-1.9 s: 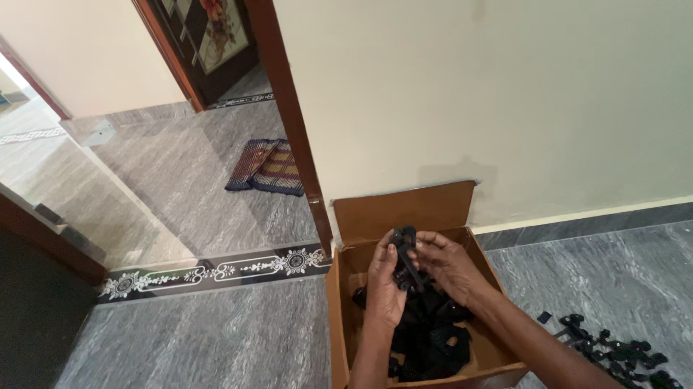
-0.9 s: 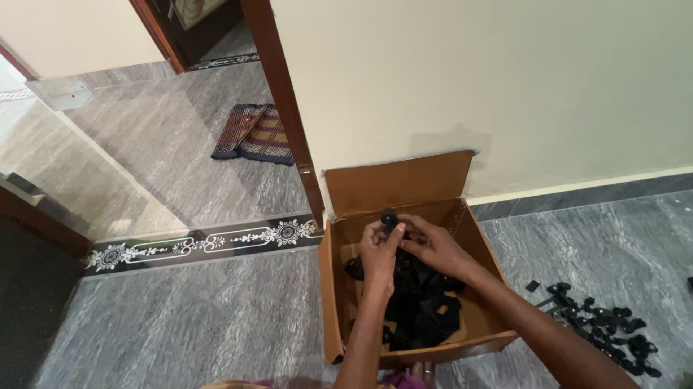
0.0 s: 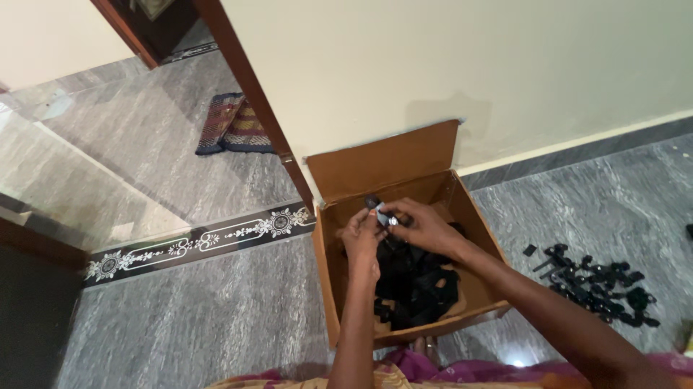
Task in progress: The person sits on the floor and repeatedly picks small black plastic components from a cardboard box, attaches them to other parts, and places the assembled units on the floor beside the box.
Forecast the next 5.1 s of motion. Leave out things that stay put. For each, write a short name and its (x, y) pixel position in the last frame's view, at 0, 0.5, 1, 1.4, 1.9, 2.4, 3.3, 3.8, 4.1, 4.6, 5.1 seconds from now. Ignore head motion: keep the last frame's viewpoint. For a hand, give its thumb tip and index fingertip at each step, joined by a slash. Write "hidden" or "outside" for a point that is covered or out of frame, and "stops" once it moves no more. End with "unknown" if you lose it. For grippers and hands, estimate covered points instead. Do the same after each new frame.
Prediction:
black strap with plastic mount: (383, 218) (388, 237) (376, 259) stops
black plastic thumb screw: hidden hidden hidden hidden hidden hidden hidden (484, 237) (457, 250) (445, 248) (442, 245)
left hand: (372, 212)/(372, 208) (376, 213)/(377, 209) (380, 216)/(383, 213) (370, 212)/(374, 208) (406, 226)/(410, 223) (490, 275)/(486, 266) (456, 282)/(451, 268) (443, 253)/(438, 237) (449, 259)/(450, 251) (432, 252)/(437, 248) (436, 252)/(438, 244)
right hand: (390, 230)/(383, 208) (395, 242)/(391, 233) (413, 230)/(408, 222) (436, 238)/(435, 236) (558, 228)/(552, 222) (572, 269)/(572, 268) (551, 284)/(549, 279) (494, 237)/(484, 232) (468, 253)/(463, 250) (463, 245)/(452, 245) (456, 247)/(445, 241)

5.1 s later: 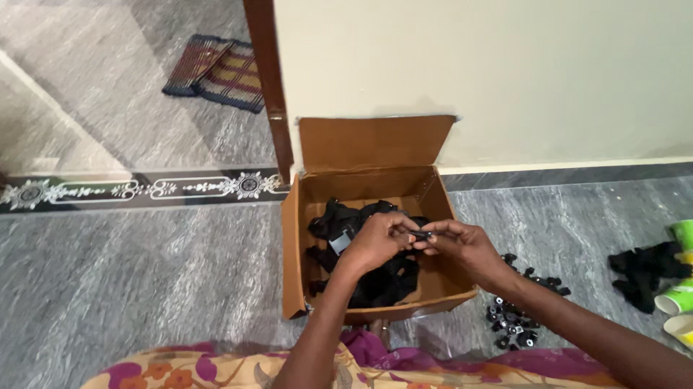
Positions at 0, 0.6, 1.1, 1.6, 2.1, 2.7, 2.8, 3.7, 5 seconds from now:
left hand: (414, 240)/(416, 233) (420, 233)/(423, 227) (422, 237)/(427, 228) (425, 232)/(427, 227) (410, 221)/(411, 220) (414, 237)/(408, 233) (411, 239)/(405, 235) (397, 249)/(393, 243) (379, 319)/(371, 317)
right hand: (434, 239)/(423, 232) (440, 236)/(430, 228) (438, 233)/(431, 227) (440, 233)/(431, 224) (446, 228)/(438, 223) (564, 266)/(570, 257) (570, 277)/(579, 262) (551, 319)/(573, 313) (488, 324)/(521, 312)

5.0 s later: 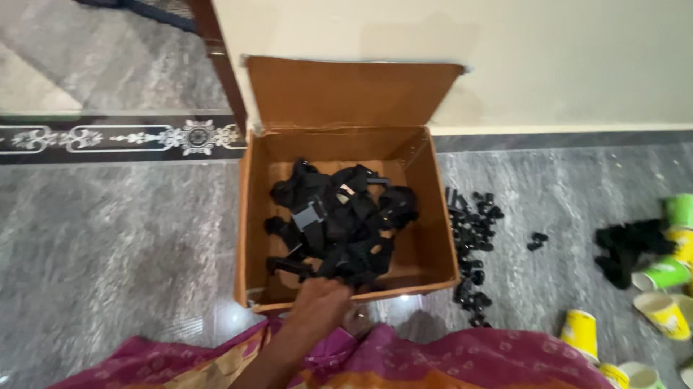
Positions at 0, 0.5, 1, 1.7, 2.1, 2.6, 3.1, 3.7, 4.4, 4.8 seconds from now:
pile of small black plastic parts: (472, 243) (472, 243) (472, 243) (472, 243) (491, 211) (477, 209) (478, 236) (486, 246) stops
left hand: (348, 308)/(339, 306) (338, 299)/(333, 299) (382, 285)/(366, 243) (481, 237)/(480, 223) (474, 221)/(476, 189) (472, 201)/(460, 190) (471, 190)/(468, 192) (375, 274)/(372, 257) (330, 206)/(336, 205) (331, 208)/(336, 208)
right hand: (466, 304)/(502, 293) (450, 264)/(487, 243) (490, 283)/(524, 273) (515, 222)/(530, 205) (518, 208)/(544, 212) (479, 197)/(487, 191) (457, 213)/(459, 205) (441, 209)/(440, 209) (425, 232)/(416, 221) (433, 220)/(436, 218)

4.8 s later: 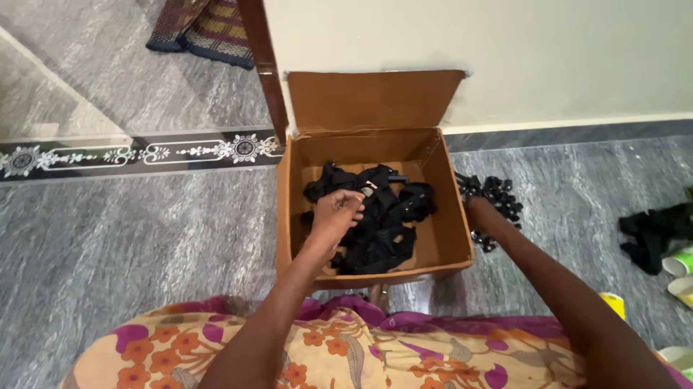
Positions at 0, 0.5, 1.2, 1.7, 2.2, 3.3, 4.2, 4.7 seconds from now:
small black plastic connector: hidden (489, 157) (416, 189) (405, 191) (404, 190) hidden hidden hidden
left hand: (358, 199)/(362, 200) (365, 184)/(370, 183) (408, 200)/(410, 187) (403, 204)/(401, 186) (403, 200)/(400, 186) (375, 197)/(378, 195) (383, 207)/(385, 202) (386, 208)/(390, 204)
right hand: (453, 215)/(456, 213) (496, 149)/(491, 152) (427, 182)/(416, 175) (425, 182)/(412, 172) (415, 190)/(405, 181) (478, 205)/(480, 204) (450, 204)/(450, 197) (472, 147)/(465, 140)

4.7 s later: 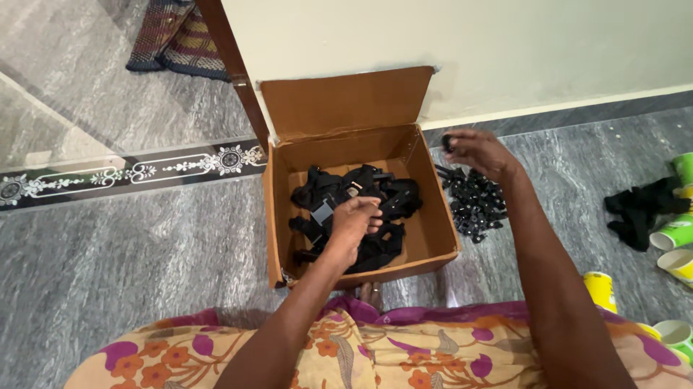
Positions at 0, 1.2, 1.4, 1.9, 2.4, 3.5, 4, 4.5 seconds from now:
small black plastic connector: (447, 143) (384, 185) (386, 187) (384, 187) (382, 189) (392, 176) hidden hidden
left hand: (374, 207)/(378, 203) (380, 191)/(383, 189) (381, 192)/(384, 190) (377, 192)/(379, 189) (376, 192)/(377, 189) (370, 195)/(372, 192) stops
right hand: (455, 143)/(448, 136) (396, 186)/(383, 180) (398, 186)/(384, 181) (394, 181)/(381, 179) (393, 190)/(384, 183) (397, 178)/(393, 168) (464, 166)/(466, 167) (470, 206)/(471, 204)

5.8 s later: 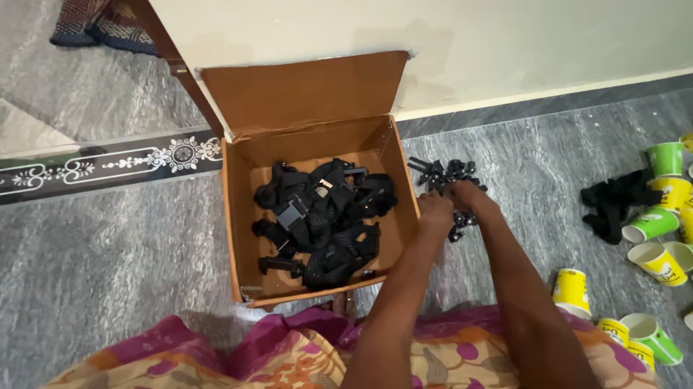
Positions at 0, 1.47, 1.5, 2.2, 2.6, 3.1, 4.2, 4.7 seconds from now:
small black plastic connector: hidden hidden hidden hidden hidden hidden (361, 179) (354, 191)
left hand: (446, 212)/(443, 201) (474, 233)/(468, 233) (474, 232)/(468, 233) (441, 156)/(437, 153) (428, 203)/(429, 201) (436, 205)/(437, 203) (354, 191)/(354, 167) (355, 204)/(351, 182)
right hand: (443, 199)/(445, 198) (450, 173)/(444, 169) (446, 174)/(439, 168) (424, 201)/(419, 193) (412, 208)/(411, 206) (407, 194)/(403, 197) (369, 181)/(353, 143) (357, 178)/(349, 177)

